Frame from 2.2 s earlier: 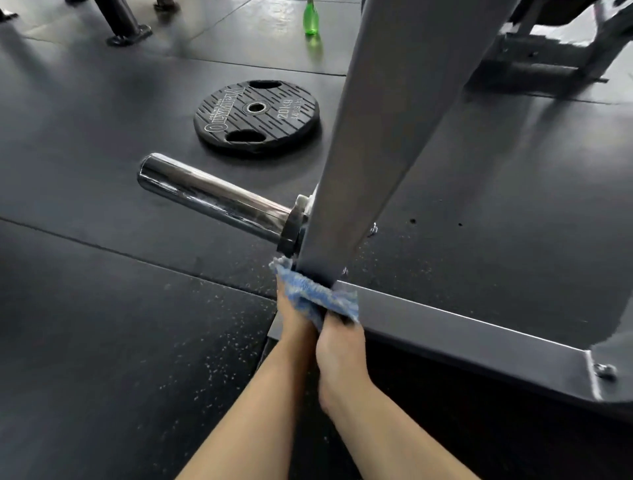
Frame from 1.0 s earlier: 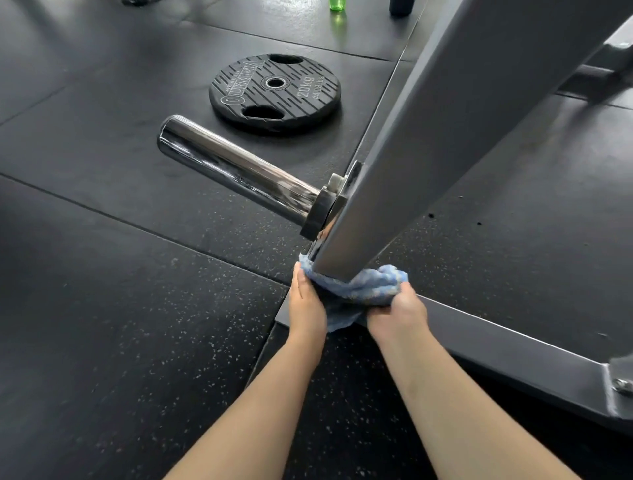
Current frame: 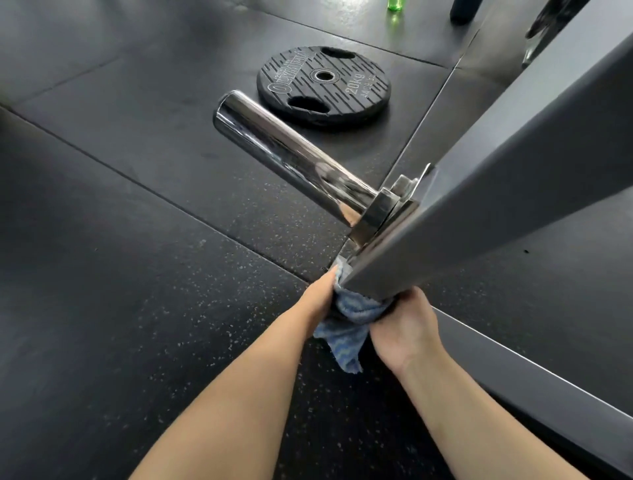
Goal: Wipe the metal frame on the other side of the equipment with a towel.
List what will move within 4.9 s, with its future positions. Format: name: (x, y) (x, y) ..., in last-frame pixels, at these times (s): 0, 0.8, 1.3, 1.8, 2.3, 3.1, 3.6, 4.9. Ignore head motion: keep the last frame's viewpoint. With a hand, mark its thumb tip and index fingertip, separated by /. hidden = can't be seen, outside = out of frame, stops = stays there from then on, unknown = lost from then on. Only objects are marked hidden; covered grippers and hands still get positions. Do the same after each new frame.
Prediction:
blue striped towel: (349, 317) (348, 318) (348, 337) (303, 193) (318, 170) (263, 139) (280, 152) (307, 166)
left hand: (349, 269)/(359, 279) (339, 273)/(349, 285) (337, 295)/(340, 290) (203, 190)/(230, 195) (352, 205)/(356, 199) (252, 111)/(269, 139) (258, 84)/(251, 83) unknown
right hand: (383, 277)/(375, 265) (368, 297)/(337, 289) (347, 311)/(321, 305) (296, 237)/(353, 122) (347, 198)/(358, 157) (300, 191)/(295, 111) (315, 191)/(311, 145) (305, 197)/(329, 155)

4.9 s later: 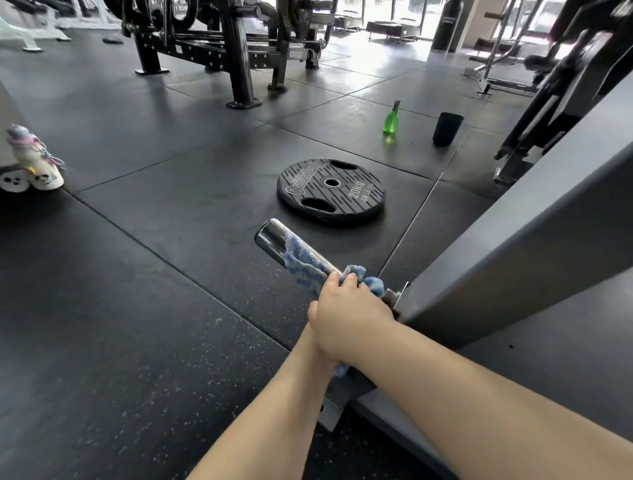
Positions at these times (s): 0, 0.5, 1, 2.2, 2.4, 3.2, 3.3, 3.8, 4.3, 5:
blue striped towel: (321, 274) (272, 236) (290, 250) (330, 379) (335, 344) (395, 448) (413, 457) (445, 417) (453, 447) (393, 422)
right hand: (319, 299)/(337, 266) (277, 234)/(279, 215) (287, 235)/(301, 212) (379, 453)/(382, 459) (419, 444)/(415, 453) (417, 405)/(413, 424) (418, 399)/(410, 428) (485, 383)/(471, 395) (496, 418)/(503, 412) (381, 451)/(407, 377)

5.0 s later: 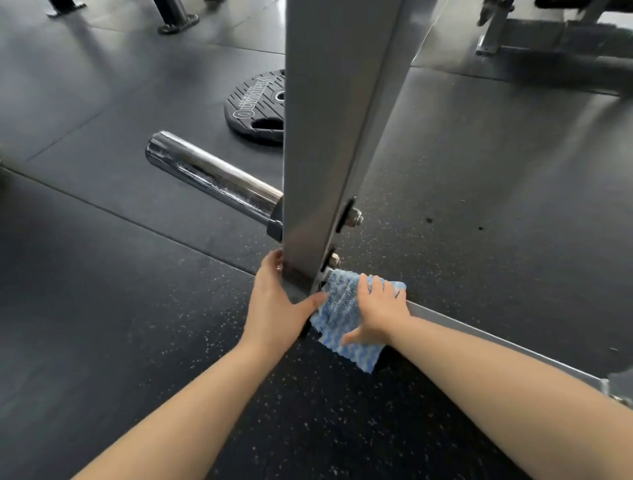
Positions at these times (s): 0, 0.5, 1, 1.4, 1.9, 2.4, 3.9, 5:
blue striped towel: (351, 317) (343, 311) (502, 375) (412, 334) (348, 305) (502, 374) (214, 274) hidden
left hand: (323, 290)/(288, 253) (314, 310)/(290, 296) (391, 329)/(378, 308) (363, 327)/(348, 296) (332, 320)/(320, 290) (386, 321)/(374, 288) (191, 206)/(220, 236) unknown
right hand: (339, 342)/(364, 275) (320, 315)/(330, 276) (497, 394)/(495, 319) (414, 348)/(422, 300) (327, 312)/(346, 283) (500, 391)/(489, 315) (178, 253)/(179, 241) unknown

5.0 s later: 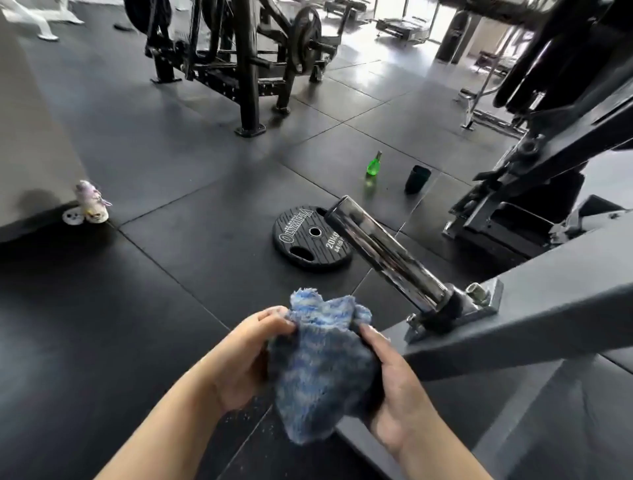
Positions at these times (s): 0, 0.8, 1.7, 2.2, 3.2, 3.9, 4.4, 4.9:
blue striped towel: (318, 361) (420, 333) (366, 237) (390, 284) (332, 225) outside hidden outside
left hand: (304, 335)/(306, 328) (403, 327)/(441, 243) (371, 243)/(401, 213) (437, 314)/(417, 294) (354, 243)/(354, 254) outside unknown
right hand: (356, 325)/(323, 328) (420, 303)/(427, 266) (357, 259)/(399, 223) (432, 303)/(403, 297) (380, 230)/(364, 228) outside unknown

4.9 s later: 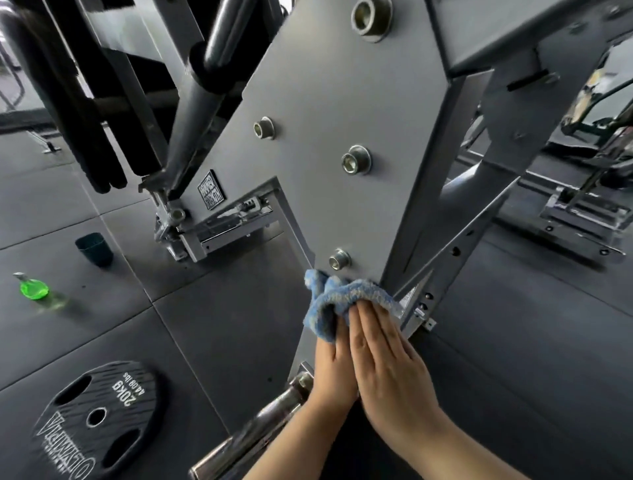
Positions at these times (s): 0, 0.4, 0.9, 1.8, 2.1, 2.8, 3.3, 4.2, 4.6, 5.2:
blue striped towel: (341, 300) (341, 294) (346, 303) (325, 375) (357, 339) (344, 339) (325, 371) (330, 328) (334, 318) (337, 317)
left hand: (346, 323)/(357, 309) (325, 281)/(343, 280) (339, 285)/(331, 270) (355, 390)/(303, 344) (377, 368)/(340, 323) (362, 347)/(319, 318) (331, 394)/(305, 340) (314, 312)/(325, 312) (323, 283)/(326, 297) (340, 281)/(354, 301)
right hand: (372, 343)/(361, 294) (360, 358)/(356, 310) (337, 357)/(351, 312) (343, 403)/(344, 377) (383, 321)/(379, 322) (373, 328)/(356, 317) (349, 369)/(330, 362) (312, 333)/(360, 337) (312, 330)/(351, 322) (308, 309)/(346, 313)

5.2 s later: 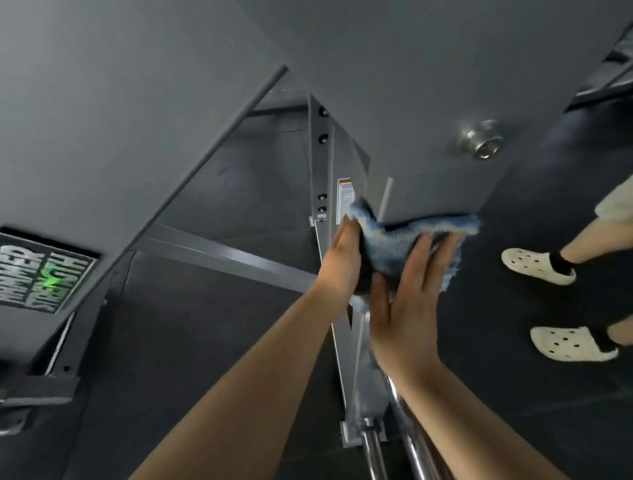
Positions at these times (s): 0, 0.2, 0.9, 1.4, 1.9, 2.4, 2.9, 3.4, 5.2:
blue striped towel: (401, 247) (403, 247) (377, 332) (387, 337) (389, 359) (392, 343) (387, 362) (394, 376) (410, 312)
left hand: (356, 215)/(371, 225) (355, 220)/(380, 239) (353, 323)/(372, 332) (385, 326)/(349, 301) (384, 360)/(392, 369) (380, 343)/(371, 340) (389, 370)/(393, 382) (384, 368)/(358, 347) (436, 281)/(386, 302)
right hand: (379, 268)/(429, 227) (381, 263)/(428, 231) (385, 371)/(388, 329) (406, 358)/(404, 326) (400, 374)/(402, 349) (413, 341)/(415, 310) (398, 379)/(387, 373) (386, 350)/(371, 367) (409, 258)/(389, 254)

